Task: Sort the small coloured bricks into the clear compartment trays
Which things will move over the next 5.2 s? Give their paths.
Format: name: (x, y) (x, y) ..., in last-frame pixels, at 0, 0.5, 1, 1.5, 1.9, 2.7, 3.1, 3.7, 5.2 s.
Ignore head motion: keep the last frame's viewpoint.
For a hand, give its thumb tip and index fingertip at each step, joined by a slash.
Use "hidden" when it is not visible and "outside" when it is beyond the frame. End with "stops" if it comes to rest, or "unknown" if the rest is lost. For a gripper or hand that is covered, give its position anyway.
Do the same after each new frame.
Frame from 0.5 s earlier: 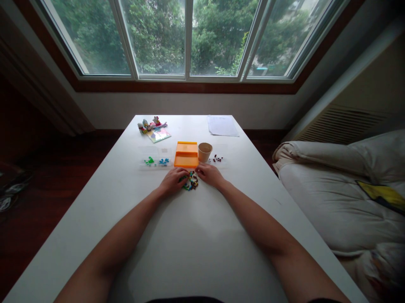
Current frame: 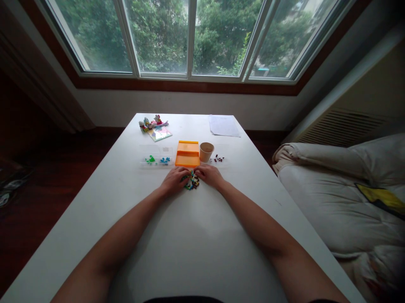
left hand: (189, 179)/(193, 176) (189, 178)/(193, 176) (181, 169)/(183, 168) (182, 172)/(185, 168) (182, 171)/(185, 170) (178, 175)/(180, 174) (176, 174)/(177, 174) (178, 177)/(180, 176) (152, 157)/(151, 156)
right hand: (196, 173)/(195, 171) (201, 168)/(200, 167) (219, 157)/(218, 156) (208, 163)/(206, 163) (198, 177)/(199, 176) (200, 173)/(200, 174) (202, 175)/(200, 174) (199, 176)/(200, 175) (197, 176)/(196, 176)

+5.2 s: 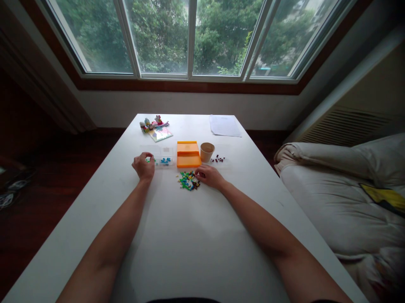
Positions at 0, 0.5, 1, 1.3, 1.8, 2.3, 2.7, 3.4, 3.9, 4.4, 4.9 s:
left hand: (152, 157)/(151, 156) (167, 162)/(168, 162) (177, 170)/(178, 171) (179, 172)/(181, 172) (180, 172)/(182, 172) (179, 173)/(181, 173) (179, 171)/(180, 172) (146, 156)/(147, 155) (145, 157)/(146, 156) (166, 161)/(167, 161) (177, 170)/(179, 170)
right hand: (197, 176)/(196, 176) (196, 175)/(195, 174) (198, 172)/(197, 171) (214, 160)/(214, 159) (223, 156)/(222, 151) (218, 158)/(215, 155) (205, 165)/(202, 164) (201, 178)/(197, 176) (201, 176)/(199, 176) (213, 162)/(212, 161) (213, 159)/(214, 161)

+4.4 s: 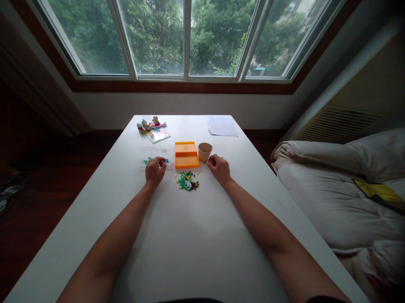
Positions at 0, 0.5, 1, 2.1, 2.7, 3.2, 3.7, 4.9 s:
left hand: (165, 162)/(165, 162) (175, 171)/(177, 171) (182, 175)/(183, 176) (180, 174)/(182, 175) (181, 174)/(182, 175) (180, 175)/(182, 175) (184, 177)/(186, 178) (192, 185)/(193, 183)
right hand: (211, 162)/(210, 161) (211, 159)/(212, 161) (196, 176)/(195, 175) (196, 173)/(195, 174) (205, 164)/(203, 164) (216, 156)/(215, 156) (226, 155)/(224, 153) (203, 167)/(199, 169)

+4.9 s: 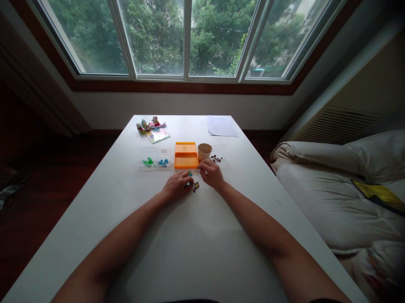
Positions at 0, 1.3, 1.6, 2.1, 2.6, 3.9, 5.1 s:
left hand: (192, 186)/(193, 184) (179, 171)/(180, 166) stops
right hand: (203, 168)/(199, 169) (199, 171)/(197, 171) (196, 168)/(194, 165) (196, 169)/(193, 167) (193, 175)/(192, 173) (199, 165)/(199, 159) (193, 175)/(191, 175)

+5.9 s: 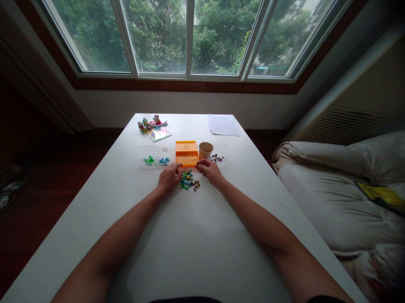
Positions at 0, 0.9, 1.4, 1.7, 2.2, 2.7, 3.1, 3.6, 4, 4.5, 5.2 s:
right hand: (198, 167)/(198, 164) (201, 163)/(198, 158) (194, 174)/(192, 173) (195, 173)/(194, 174) (196, 170)/(194, 170) (199, 164)/(198, 163) (200, 164)/(198, 158) (194, 171)/(192, 171) stops

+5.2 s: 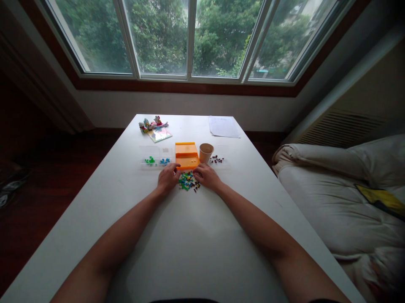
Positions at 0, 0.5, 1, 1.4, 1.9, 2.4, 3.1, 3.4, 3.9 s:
left hand: (179, 171)/(181, 167) (179, 171)/(180, 166) (178, 171)/(180, 166) (179, 171)/(180, 166) (181, 173)/(184, 173) (176, 177)/(179, 178) (180, 181)/(182, 181) (171, 165)/(170, 165) (146, 158)/(144, 158)
right hand: (195, 175)/(194, 174) (196, 175)/(196, 174) (197, 168)/(196, 165) (200, 165)/(197, 158) (198, 167)/(196, 167) stops

